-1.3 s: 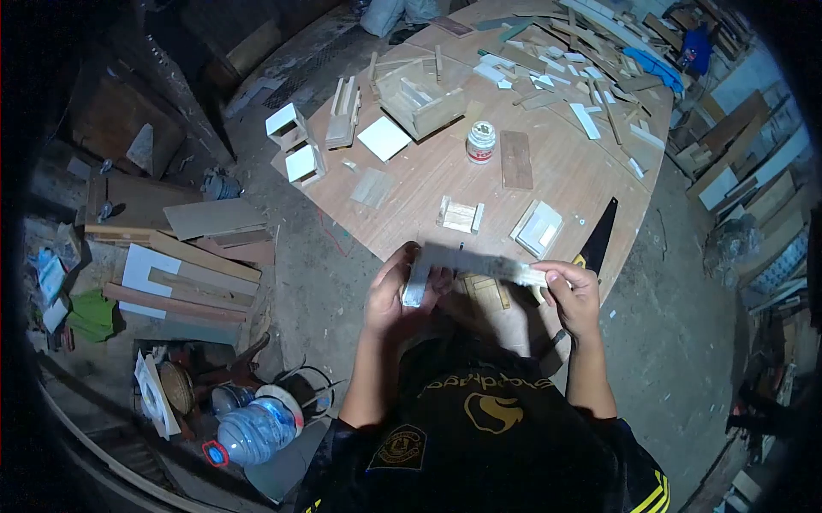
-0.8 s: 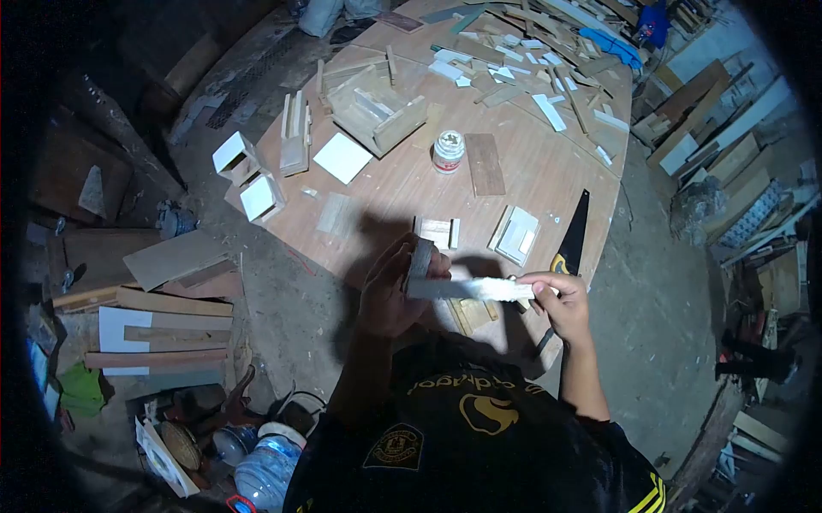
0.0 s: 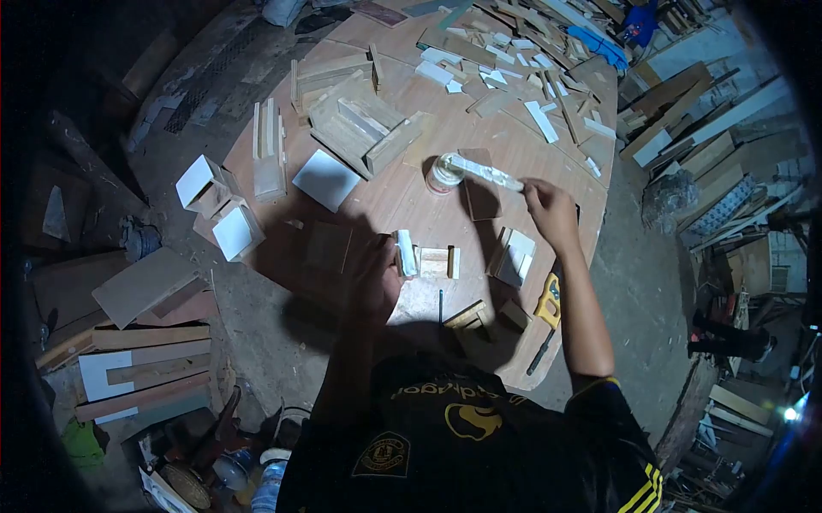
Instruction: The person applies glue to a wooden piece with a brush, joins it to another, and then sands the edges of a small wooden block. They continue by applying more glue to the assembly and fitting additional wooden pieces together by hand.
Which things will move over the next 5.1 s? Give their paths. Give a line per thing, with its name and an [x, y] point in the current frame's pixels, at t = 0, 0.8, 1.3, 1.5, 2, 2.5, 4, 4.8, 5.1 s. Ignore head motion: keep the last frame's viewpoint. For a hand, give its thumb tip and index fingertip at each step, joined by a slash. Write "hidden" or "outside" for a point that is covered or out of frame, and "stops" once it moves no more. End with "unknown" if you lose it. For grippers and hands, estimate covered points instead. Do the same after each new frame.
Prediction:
flat wooden glue spreader stick: [488, 173] [460, 158] [460, 158] [460, 158] [460, 158] [460, 158] hidden hidden hidden
small wooden block with white face: [406, 253] [408, 261] [463, 310] [476, 321] [493, 343] [484, 343] [477, 336] stops
left hand: [390, 254]/[395, 254] [396, 258]/[399, 256] [466, 310]/[458, 309] [482, 330]/[474, 326] [490, 356]/[493, 349] [476, 352]/[477, 340] [468, 346]/[465, 336] stops
right hand: [526, 188]/[525, 185] [484, 144]/[484, 133] [550, 308]/[545, 301] [543, 336]/[541, 328] [504, 350]/[502, 341] [498, 343]/[498, 336] [490, 335]/[486, 324] stops

